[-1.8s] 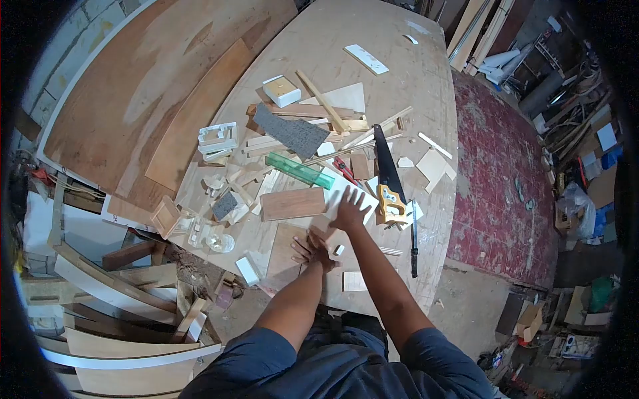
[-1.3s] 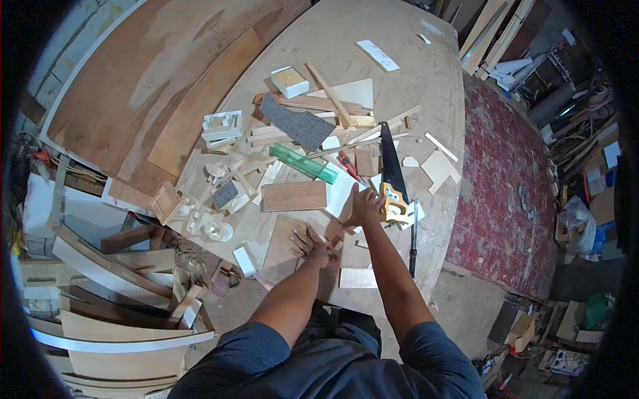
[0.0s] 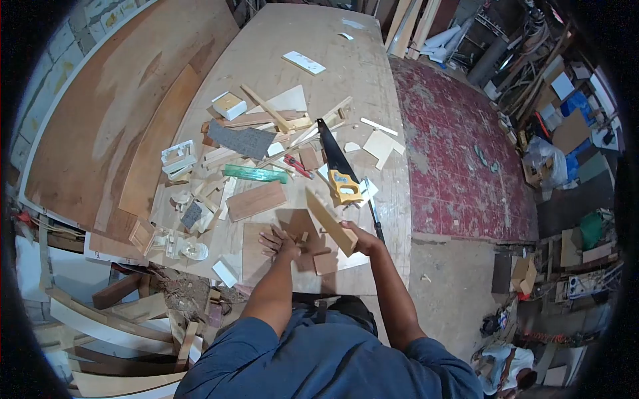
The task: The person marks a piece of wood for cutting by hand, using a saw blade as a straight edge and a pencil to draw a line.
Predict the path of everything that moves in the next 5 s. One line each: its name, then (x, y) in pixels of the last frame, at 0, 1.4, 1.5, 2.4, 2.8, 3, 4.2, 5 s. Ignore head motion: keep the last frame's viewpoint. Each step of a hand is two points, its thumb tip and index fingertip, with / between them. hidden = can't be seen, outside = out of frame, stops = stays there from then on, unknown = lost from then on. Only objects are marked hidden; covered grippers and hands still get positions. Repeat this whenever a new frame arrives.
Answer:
white rectangular board: (330, 222) (396, 264) (396, 257) (352, 276) (362, 278) (362, 279) (358, 283) (361, 277)
long black-handled chisel: (374, 213) (374, 213) (374, 213) (374, 213) (374, 213) (374, 213) (300, 231) (306, 214)
pale wooden plank: (339, 261) (292, 206) stops
left hand: (292, 241)/(269, 225) (304, 231)/(298, 205) (303, 244)/(293, 218) (344, 279)/(337, 248) (346, 299)/(356, 260) (343, 297)/(353, 258) (343, 278)/(339, 258) (339, 296)/(350, 255)
right hand: (341, 222)/(333, 231) (401, 272)/(401, 266) (394, 278)/(399, 266) (366, 301)/(362, 265) (376, 285)/(381, 270) (388, 268)/(392, 269) (328, 242)/(331, 235) (364, 229)/(365, 223)

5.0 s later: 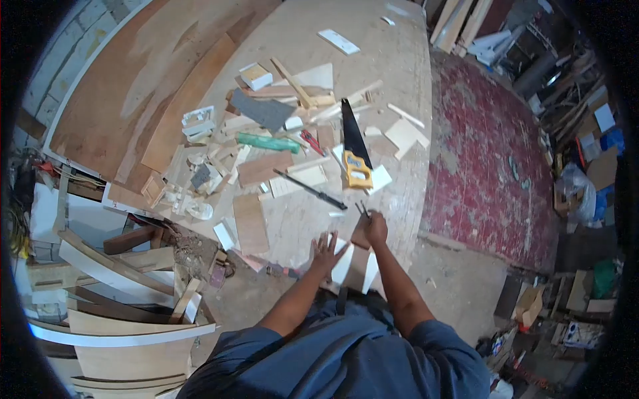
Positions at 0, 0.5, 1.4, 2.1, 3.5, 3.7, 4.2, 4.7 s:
white rectangular board: (353, 266) (363, 264) (386, 262) (388, 264) (388, 263) (390, 264) (385, 269) (388, 263)
hand saw with yellow handle: (353, 145) (353, 145) (353, 145) (353, 145) (353, 145) (353, 145) (356, 143) (427, 214)
dark pencil: (364, 210) (419, 253) (415, 254) (417, 257) (414, 246) (389, 216) (419, 233) (453, 253)
left hand: (328, 280)/(348, 241) (343, 284)/(358, 242) (371, 282)/(386, 241) (371, 283)/(389, 245) (389, 264)/(385, 238) (386, 267)/(380, 242) (390, 264)/(379, 241) (389, 263)/(386, 237)
right hand: (367, 218)/(370, 212) (417, 256)/(417, 260) (411, 257)/(411, 255) (411, 261)/(412, 264) (410, 253)/(420, 251) (389, 219)/(396, 217) (362, 181)/(361, 175) (442, 244)/(446, 239)

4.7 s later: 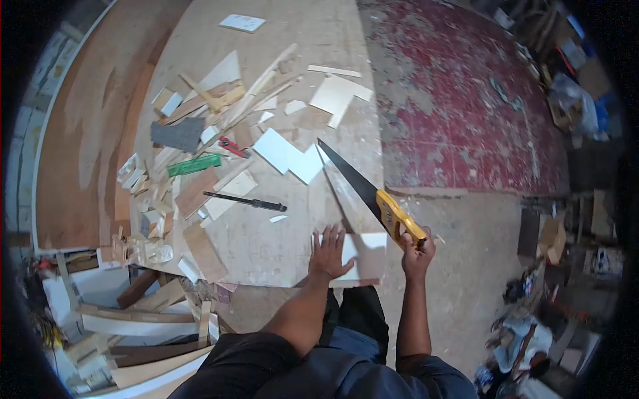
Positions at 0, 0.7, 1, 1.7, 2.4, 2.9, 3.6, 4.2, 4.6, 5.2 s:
hand saw with yellow handle: (373, 197) (392, 268) (363, 270) (362, 254) (368, 244) (371, 242) stops
dark pencil: (423, 239) (449, 297) (425, 278) (423, 250) (426, 240) stops
left hand: (353, 259)/(341, 229) (321, 275)/(320, 262) (292, 253)/(292, 247) (297, 252)/(300, 247) (304, 245)/(306, 239) (306, 243)/(307, 235) stops
right hand: (403, 233)/(407, 226) (444, 294)/(434, 287) (418, 277)/(408, 275) (410, 256)/(417, 254) (416, 244)/(424, 241) stops

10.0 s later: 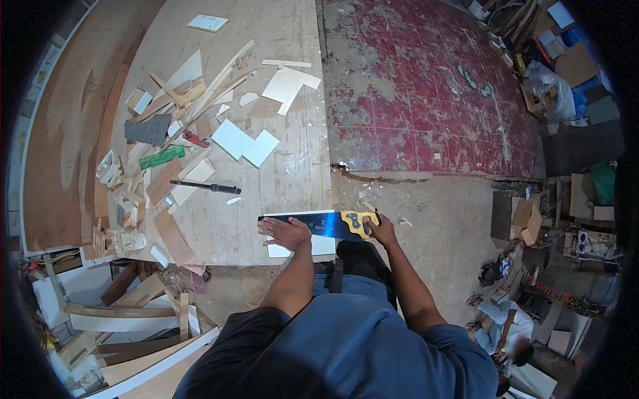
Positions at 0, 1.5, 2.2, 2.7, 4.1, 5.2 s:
dark pencil: (377, 214) (378, 213) (379, 213) (378, 213) (377, 213) (399, 214)
right hand: (367, 220)/(371, 218) (368, 218)/(371, 216) (368, 217)/(370, 215) (367, 218)/(371, 215) (367, 217)/(370, 215) (395, 211)/(390, 214)

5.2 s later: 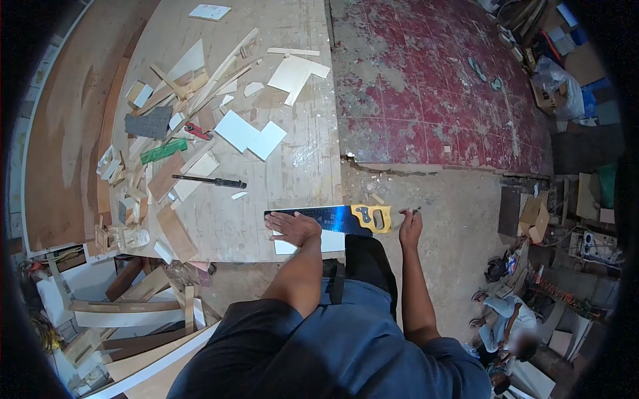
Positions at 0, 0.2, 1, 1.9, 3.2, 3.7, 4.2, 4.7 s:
dark pencil: (411, 210) (398, 200) (320, 187) stops
right hand: (407, 208)/(402, 210) (393, 195)/(385, 202) (315, 191)/(315, 194) (314, 194)/(313, 196) stops

